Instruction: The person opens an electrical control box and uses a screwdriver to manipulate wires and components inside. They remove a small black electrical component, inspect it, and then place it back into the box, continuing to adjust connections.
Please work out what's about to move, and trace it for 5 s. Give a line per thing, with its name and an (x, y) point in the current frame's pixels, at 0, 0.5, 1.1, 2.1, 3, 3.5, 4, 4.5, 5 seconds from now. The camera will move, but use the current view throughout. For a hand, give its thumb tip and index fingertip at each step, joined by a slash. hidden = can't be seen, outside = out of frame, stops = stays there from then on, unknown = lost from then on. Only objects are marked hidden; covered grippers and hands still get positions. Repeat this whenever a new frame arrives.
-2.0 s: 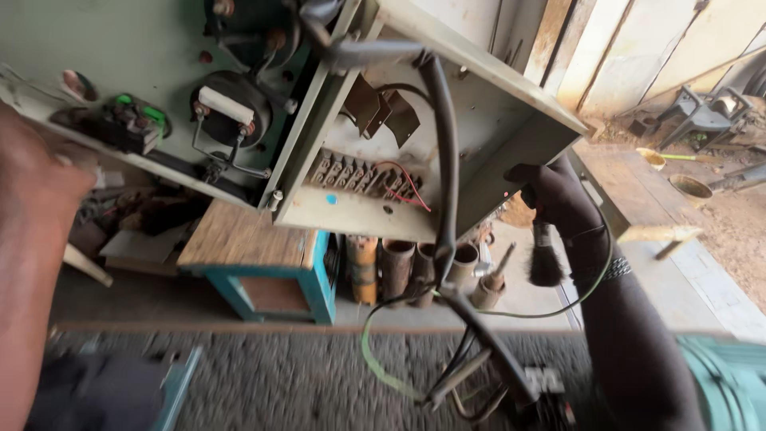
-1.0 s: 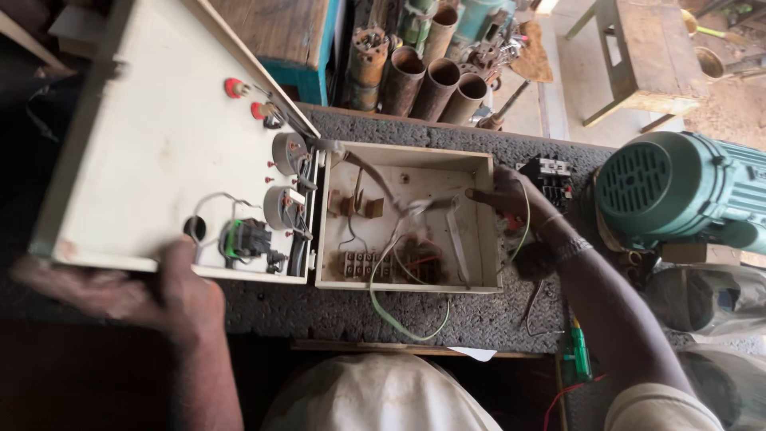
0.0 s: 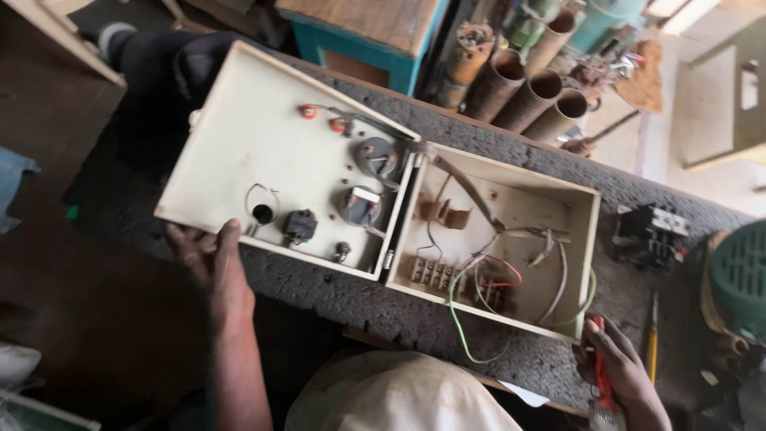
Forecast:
cream metal control box with hinged door: (443, 227) (432, 211) stops
red-handled paintbrush: (603, 389) (613, 393) outside (624, 309) stops
green and yellow screwdriver: (652, 350) (652, 350) (652, 350) (652, 350) (652, 350) outside (638, 282) (563, 246) (532, 227)
short red wire: (505, 266) (505, 266) (505, 266) (490, 250) (468, 213) (496, 203) (491, 195) stops
grey cable bundle with green wire: (499, 230) (498, 212) (384, 51) (447, 101) stops
left hand: (233, 227)/(157, 225) (488, 214)/(572, 196) (395, 26)/outside (454, 245)/(487, 183) (460, 222)/(460, 221) (478, 216)/(474, 217) (482, 213)/(475, 213) stops
right hand: (591, 324)/(575, 317) (607, 315)/(594, 310) (667, 365)/(647, 345) (505, 254)/(499, 236) (678, 377)/(692, 379) outside/(763, 423) (729, 325)/(658, 281) (653, 268)/(595, 242) (606, 251)/(575, 256)

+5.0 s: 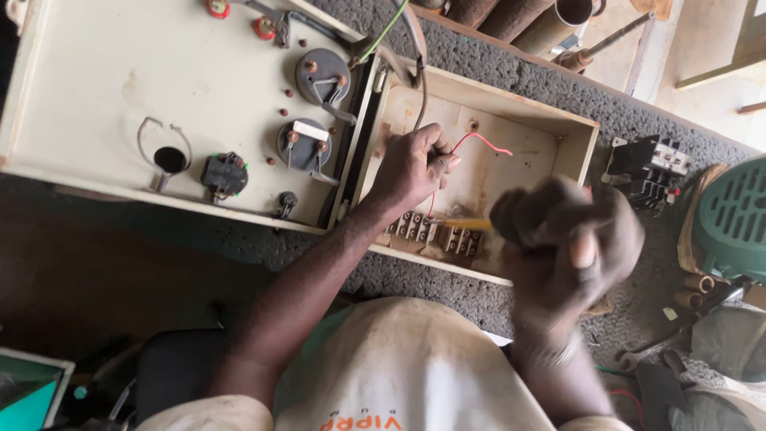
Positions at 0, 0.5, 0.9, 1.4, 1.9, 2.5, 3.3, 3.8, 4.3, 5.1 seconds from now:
green and yellow screwdriver: (497, 224) (501, 226) (493, 240) (537, 292) (513, 318) (703, 317) (623, 280) stops
short red wire: (473, 135) (466, 128) (444, 131) (441, 112) (643, 249) stops
black and white contactor with red button: (647, 171) (647, 171) (647, 171) (647, 171) (647, 171) (647, 171) (647, 171) (654, 173) (606, 190) (535, 175)
left hand: (458, 157)/(445, 158) (459, 155)/(443, 154) (457, 153)/(441, 157) (465, 103)/(452, 105) (617, 218)/(625, 186) (491, 211)/(514, 185) (503, 206)/(488, 199) (501, 206)/(490, 196) (527, 148)/(536, 131) (514, 156)/(520, 124)
right hand: (603, 242)/(557, 238) (609, 271)/(539, 257) (613, 236)/(540, 220) (602, 349)/(559, 318) outside/(545, 383) outside (699, 187)/(748, 184) (652, 160)/(703, 159) (612, 184)/(687, 152) (537, 172)/(580, 158)

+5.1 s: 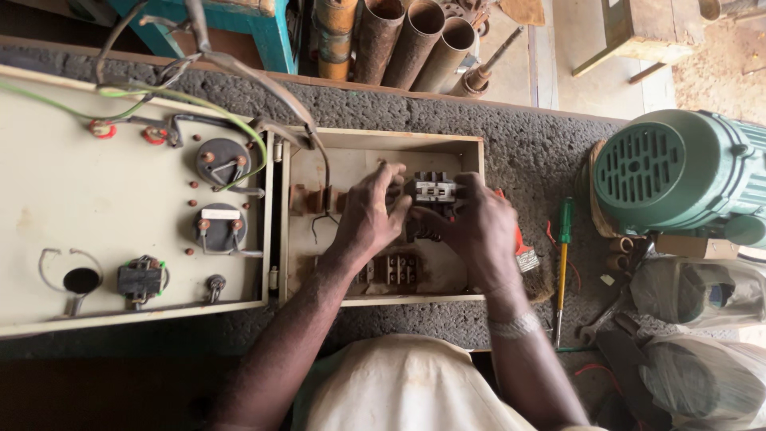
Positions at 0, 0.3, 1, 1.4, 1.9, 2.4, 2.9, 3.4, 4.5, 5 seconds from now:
green and yellow screwdriver: (564, 261) (564, 261) (565, 257) (598, 252) stops
short red wire: (551, 233) (551, 239) (553, 252) (575, 232) (565, 237) stops
left hand: (408, 194)/(402, 166) (430, 209)/(426, 167) (447, 207)/(442, 172) (447, 207)/(441, 172) (447, 206)/(442, 172) (446, 205)/(435, 171) (488, 211)/(479, 192) (577, 290)/(584, 286) (549, 290)/(550, 290) (429, 230)/(429, 217)
right hand: (428, 204)/(461, 180) (591, 218)/(591, 210) (577, 266)/(587, 265) (617, 260)/(620, 256) (612, 284)/(621, 277) (580, 257)/(588, 252) (620, 284)/(628, 278) (598, 287)/(601, 278) (545, 282)/(550, 258) (545, 275)/(547, 262)

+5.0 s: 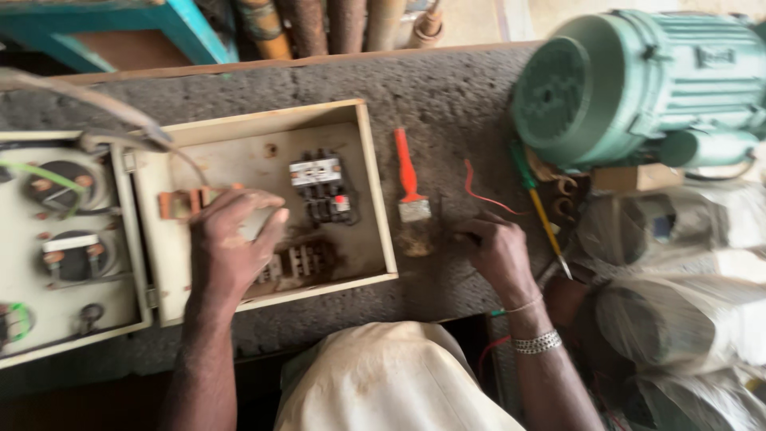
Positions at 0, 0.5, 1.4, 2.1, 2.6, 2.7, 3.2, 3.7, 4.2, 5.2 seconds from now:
black and white contactor with red button: (320, 187) (320, 187) (331, 180) (332, 175) stops
left hand: (284, 214)/(278, 200) (309, 192)/(286, 152) (317, 185)/(301, 165) stops
right hand: (457, 238)/(457, 224) (460, 215)/(462, 209) (429, 132)/(430, 130) (436, 136)/(434, 133) (431, 132)/(430, 130) (430, 132)/(429, 129) (429, 131)/(427, 128) stops

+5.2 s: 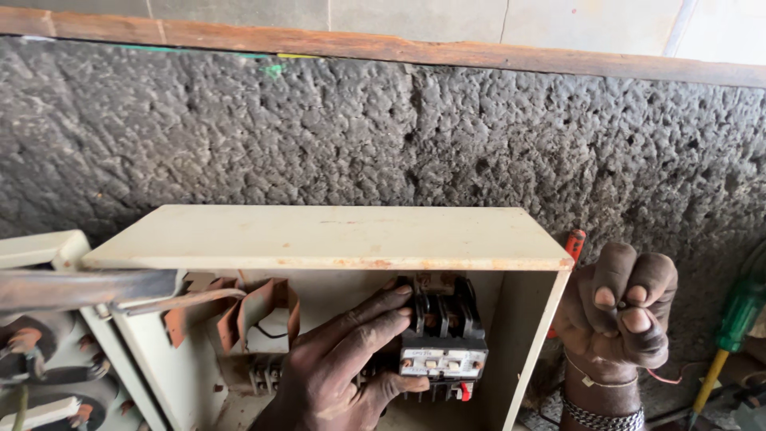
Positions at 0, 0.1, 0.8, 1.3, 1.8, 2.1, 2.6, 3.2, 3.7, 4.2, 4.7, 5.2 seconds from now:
green and yellow screwdriver: (718, 362) (718, 362) (718, 362) (718, 362) (718, 362) (718, 362) (718, 362) (718, 362) (718, 362) (718, 362) (735, 319) (737, 303)
black and white contactor with red button: (442, 342) (442, 343) (431, 359) (436, 354) (429, 356) stops
small dark screw: (621, 306) (619, 303) (588, 297) (597, 296) (585, 292) outside hidden hidden hidden hidden hidden hidden
left hand: (425, 380)/(400, 314) (423, 381)/(399, 313) (411, 395)/(387, 321) (413, 388)/(392, 319) (413, 407)/(385, 353) outside (381, 416)/(379, 412) (381, 248)/(400, 245) (385, 245)/(404, 238) (406, 239)/(412, 232) (415, 220)/(420, 215) (406, 230)/(416, 219)
right hand: (638, 317)/(634, 305) (636, 316)/(632, 304) (603, 311)/(604, 300) (612, 307)/(609, 295) (597, 315)/(596, 297) outside outside/(586, 384) (599, 244)/(614, 218) (593, 241)/(617, 209) (631, 277)/(655, 239) (731, 341)/(752, 333) (704, 328)/(752, 328)

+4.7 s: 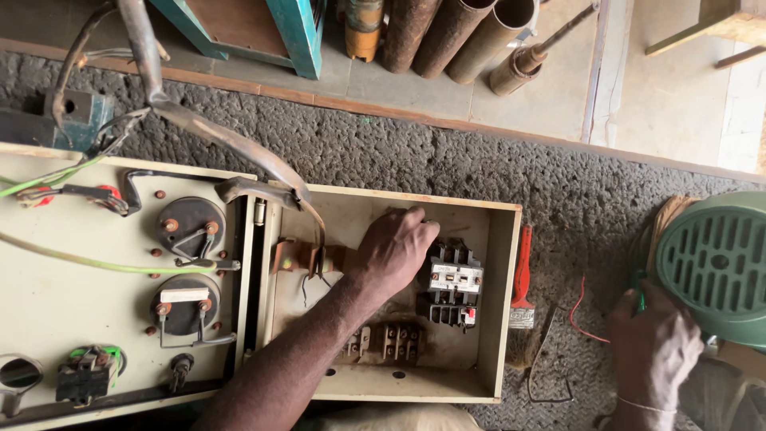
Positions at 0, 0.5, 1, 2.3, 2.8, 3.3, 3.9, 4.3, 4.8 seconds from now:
green and yellow screwdriver: (640, 305) (641, 304) (739, 359) (608, 296) (605, 290) (575, 281) (543, 279) (539, 273) (524, 278)
left hand: (421, 234)/(425, 231) (417, 236)/(424, 227) (424, 227)/(432, 223) (432, 228)/(437, 229) (429, 226)/(434, 223) (431, 223)/(435, 216) stops
right hand: (632, 293)/(643, 290) (621, 304)/(647, 300) (654, 319)/(684, 298) (651, 307)/(635, 272) (625, 285)/(575, 277) (587, 309)/(568, 265) (573, 310)/(558, 247) (601, 265)/(521, 259) (576, 313)/(513, 243)

